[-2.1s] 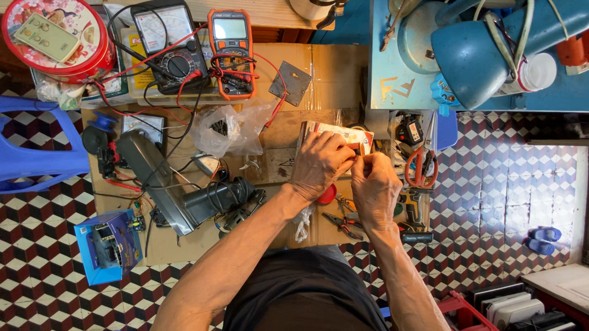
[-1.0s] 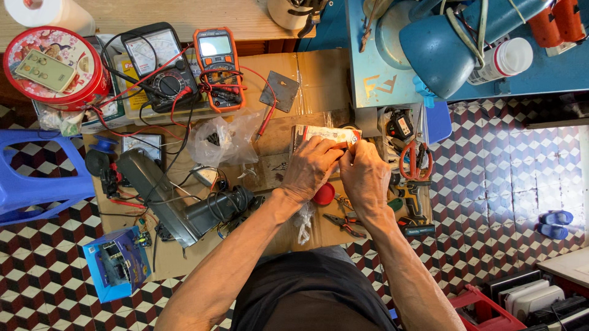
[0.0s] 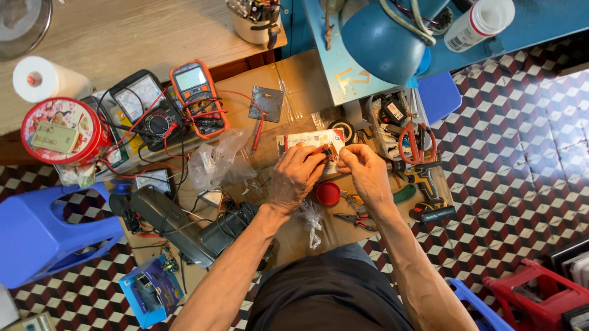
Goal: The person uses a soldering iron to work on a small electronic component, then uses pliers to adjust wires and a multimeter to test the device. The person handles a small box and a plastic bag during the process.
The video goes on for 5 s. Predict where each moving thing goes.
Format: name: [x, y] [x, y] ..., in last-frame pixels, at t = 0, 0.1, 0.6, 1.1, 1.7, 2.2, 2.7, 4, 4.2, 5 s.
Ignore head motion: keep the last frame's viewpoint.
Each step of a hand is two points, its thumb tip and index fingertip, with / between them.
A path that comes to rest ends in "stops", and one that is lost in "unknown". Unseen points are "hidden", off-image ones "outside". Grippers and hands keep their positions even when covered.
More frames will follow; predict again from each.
small circuit board with dark cylinder and wire leads: [325, 153] [328, 152] [334, 148] [336, 153] [333, 154] [330, 155] [328, 155] [322, 144] [322, 145] [303, 147]
left hand: [322, 163]/[322, 154] [322, 165]/[321, 155] [329, 167]/[330, 152] [329, 172]/[331, 158] [327, 175]/[328, 160] [328, 173]/[319, 155] [328, 170]/[322, 150] [309, 156]/[310, 142] [309, 144]/[315, 140] [297, 144]/[299, 145]
right hand: [344, 150]/[340, 151] [346, 149]/[339, 147] [335, 160]/[334, 137] [336, 164]/[333, 143] [334, 163]/[331, 143] [334, 164]/[334, 141] [330, 166]/[334, 139] [341, 151]/[336, 134] [333, 155]/[334, 134] [367, 144]/[350, 138]

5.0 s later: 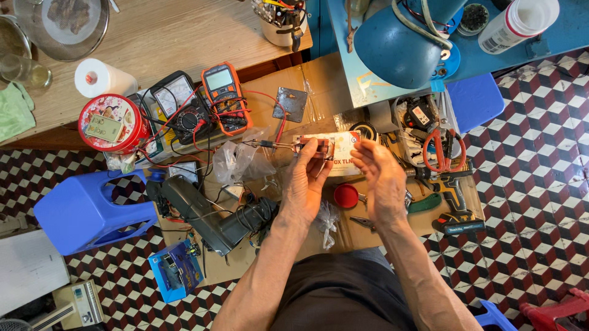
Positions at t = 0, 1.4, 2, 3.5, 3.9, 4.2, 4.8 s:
small circuit board with dark cylinder and wire leads: [316, 148] [253, 196] [284, 201] [321, 151] [327, 142] stops
thin flat metal blade tool: hidden hidden hidden [384, 110] [384, 115] [385, 120] [372, 138]
left hand: [310, 145]/[312, 146] [248, 192]/[249, 188] [282, 200]/[280, 192] [321, 150]/[322, 147] [328, 141]/[327, 138] [332, 142]/[333, 139] [329, 143]/[330, 142]
right hand: [381, 148]/[364, 141] [371, 158]/[370, 150] [386, 123]/[385, 123] [396, 118]/[398, 109] [393, 125]/[397, 116] [392, 130]/[400, 124] [395, 137]/[397, 128]

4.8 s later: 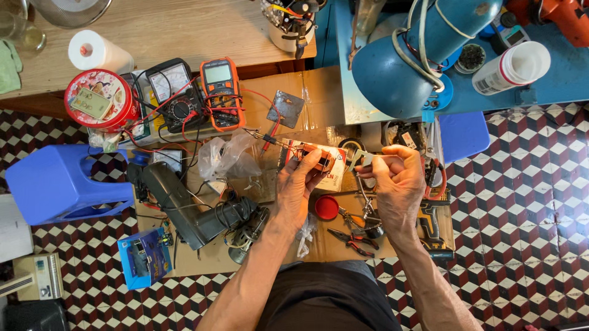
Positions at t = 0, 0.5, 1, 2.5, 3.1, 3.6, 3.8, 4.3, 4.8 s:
small circuit board with dark cylinder and wire leads: [315, 159] [312, 160] [312, 159] [290, 171] [292, 166] [297, 169] [308, 169] stops
thin flat metal blade tool: [357, 158] [359, 155] [363, 149] hidden hidden [373, 126] [367, 137] [368, 143] [363, 145]
left hand: [315, 156]/[316, 155] [313, 158]/[314, 157] [313, 158]/[314, 155] [290, 168]/[294, 166] [288, 165]/[292, 161] [297, 167]/[299, 165] [306, 169]/[309, 164] stops
right hand: [379, 161]/[382, 153] [376, 157]/[370, 149] [380, 155]/[373, 150] [373, 101]/[385, 99] [376, 102]/[377, 122] [380, 136]/[381, 132] [379, 147]/[381, 141] [375, 155]/[375, 152] [367, 158]/[365, 156]

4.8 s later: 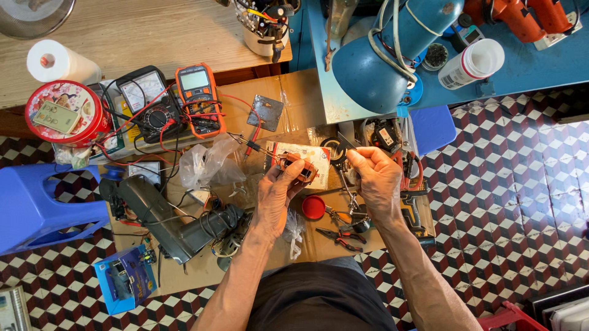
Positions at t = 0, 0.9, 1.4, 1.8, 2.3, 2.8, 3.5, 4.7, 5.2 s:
small circuit board with dark cylinder and wire leads: [298, 167] [292, 166] [287, 163] [310, 138] [325, 117] [323, 118] [316, 124] [321, 128] [329, 137]
thin flat metal blade tool: [347, 142] [324, 160] [309, 171] [345, 156] [356, 124] [350, 140] [344, 123] hidden hidden
left hand: [296, 168]/[300, 163] [287, 162]/[292, 160] [283, 159]/[288, 157] [307, 136]/[306, 132] [324, 114]/[321, 112] [323, 116]/[321, 112] [319, 122]/[316, 117] [319, 126]/[318, 124] [327, 133]/[326, 131]
right hand: [352, 154]/[349, 152] [329, 170]/[327, 174] [317, 168]/[316, 172] [360, 145]/[361, 131] [371, 126]/[367, 123] [361, 131]/[357, 123] [345, 132]/[347, 112] [338, 143]/[340, 113] [340, 153]/[347, 122]

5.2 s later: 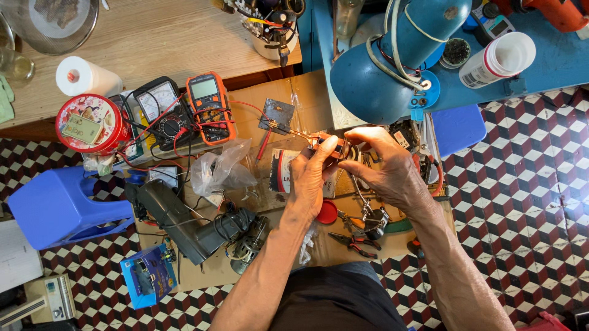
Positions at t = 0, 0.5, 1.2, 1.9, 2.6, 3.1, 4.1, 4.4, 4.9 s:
small circuit board with dark cylinder and wire leads: [331, 147] [334, 146] [329, 146] [328, 140] [327, 136] [313, 138] [317, 133] stops
thin flat metal blade tool: hidden hidden hidden [347, 135] [344, 132] [326, 139] [328, 138] stops
left hand: [330, 143]/[330, 140] [336, 147]/[335, 144] [330, 143]/[325, 138] [325, 136]/[328, 134] [325, 137]/[317, 132] [311, 138]/[312, 129] [307, 131]/[315, 125] [308, 131]/[312, 125] [313, 133]/[313, 124]
right hand: [343, 165]/[350, 133] [341, 170]/[353, 137] [343, 166]/[352, 135] [348, 143]/[351, 134] [352, 140]/[350, 144] [332, 152]/[334, 151] [329, 151]/[334, 144] [330, 150]/[337, 144] [332, 151]/[338, 146]

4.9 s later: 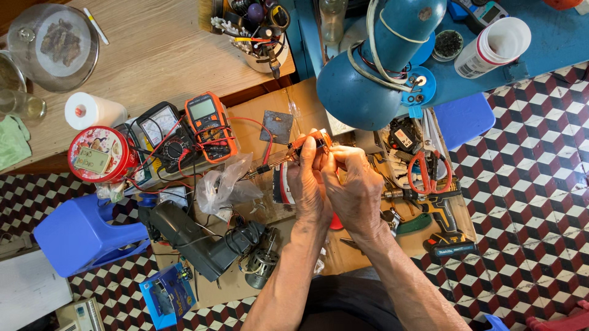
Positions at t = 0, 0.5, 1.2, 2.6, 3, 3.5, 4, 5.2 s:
thin flat metal blade tool: [326, 144] [324, 144] [324, 145] [336, 141] [342, 140] [335, 144] [329, 150] [327, 150]
left hand: [308, 144]/[308, 134] [308, 144]/[312, 136] [307, 146]/[311, 137] [314, 148]/[314, 141] [325, 150]/[321, 135] [308, 148]/[308, 140] [300, 152]/[307, 141] [299, 152]/[310, 142]
right hand: [328, 159]/[334, 155] [328, 159]/[334, 153] [327, 160]/[331, 155] [341, 153]/[338, 153] [344, 152]/[343, 152] [339, 154]/[338, 153] [331, 162]/[337, 159] [330, 159]/[331, 159]

